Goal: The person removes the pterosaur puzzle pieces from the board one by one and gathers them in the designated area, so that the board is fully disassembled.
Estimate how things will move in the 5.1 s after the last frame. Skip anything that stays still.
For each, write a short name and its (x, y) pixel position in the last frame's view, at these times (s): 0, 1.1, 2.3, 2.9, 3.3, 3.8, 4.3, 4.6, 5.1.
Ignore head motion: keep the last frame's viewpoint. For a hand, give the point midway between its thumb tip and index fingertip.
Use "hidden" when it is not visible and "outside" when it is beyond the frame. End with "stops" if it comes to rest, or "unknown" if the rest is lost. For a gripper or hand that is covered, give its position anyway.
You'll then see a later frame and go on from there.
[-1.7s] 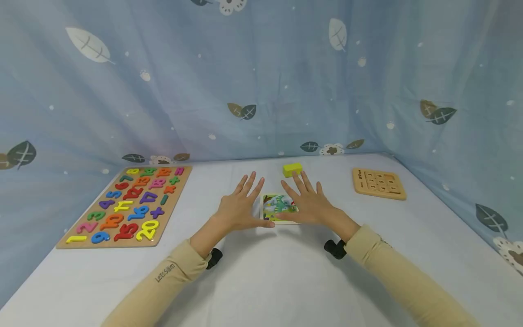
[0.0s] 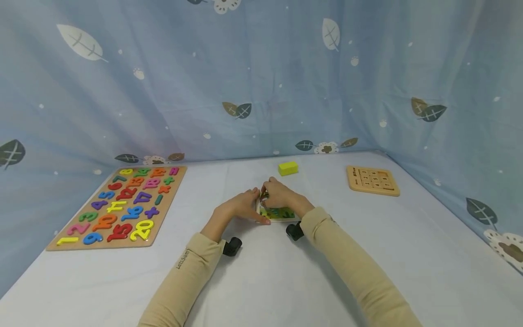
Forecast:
puzzle piece with brown and yellow patch: (265, 193) (282, 186) (302, 191) stops
right hand: (260, 199) (278, 193) (299, 197) (295, 194) (276, 195) (270, 200) stops

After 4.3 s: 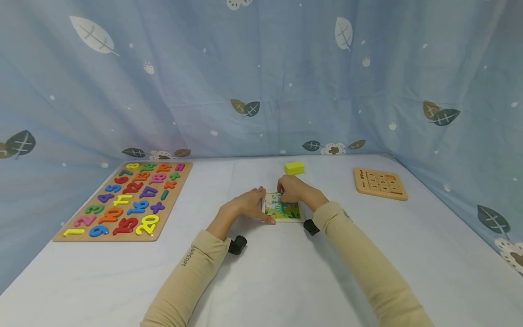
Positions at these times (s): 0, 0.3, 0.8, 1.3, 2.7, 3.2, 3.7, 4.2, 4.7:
white puzzle piece with teal markings: (280, 194) (280, 193) (280, 192) (295, 187) (327, 192) (328, 193) (326, 194) (324, 193) hidden
right hand: (277, 197) (275, 197) (275, 197) (290, 192) (323, 196) (324, 198) (325, 198) (318, 193) (302, 194)

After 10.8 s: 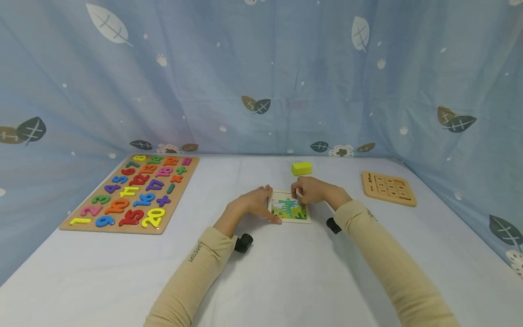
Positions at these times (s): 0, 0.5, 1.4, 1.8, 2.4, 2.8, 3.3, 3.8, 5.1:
puzzle piece with red patch: (298, 194) (300, 194) (309, 189) (331, 187) (351, 191) (353, 195) (354, 196) hidden (354, 201)
right hand: (295, 202) (300, 202) (299, 196) (321, 192) (343, 196) (347, 199) (348, 201) (336, 194) (272, 208)

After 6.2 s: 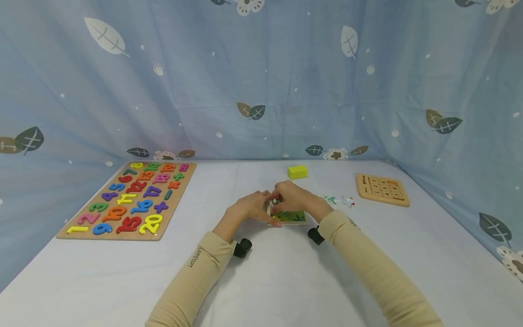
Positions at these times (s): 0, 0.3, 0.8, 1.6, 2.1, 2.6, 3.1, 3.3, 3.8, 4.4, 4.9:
pale puzzle piece with teal wing tip: (275, 202) (280, 199) (295, 200) (314, 206) (316, 206) (314, 209) hidden hidden hidden (315, 213) (315, 213)
right hand: (268, 209) (274, 207) (288, 207) (307, 214) (309, 215) (308, 212) (296, 210) (290, 210) (281, 208) stops

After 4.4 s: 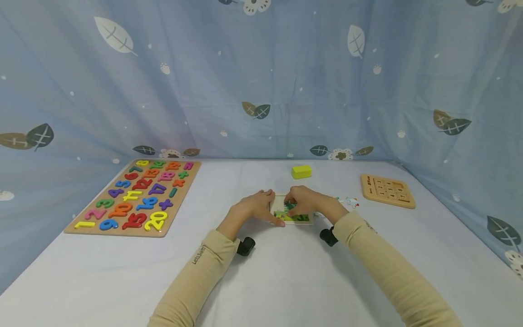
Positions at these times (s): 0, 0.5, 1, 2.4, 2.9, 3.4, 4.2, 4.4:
teal pterosaur body puzzle piece: (290, 205) (290, 204) (291, 202) (301, 197) (321, 199) (338, 205) (337, 209) (338, 210)
right hand: (284, 210) (285, 210) (284, 208) (294, 205) (317, 208) (334, 214) stops

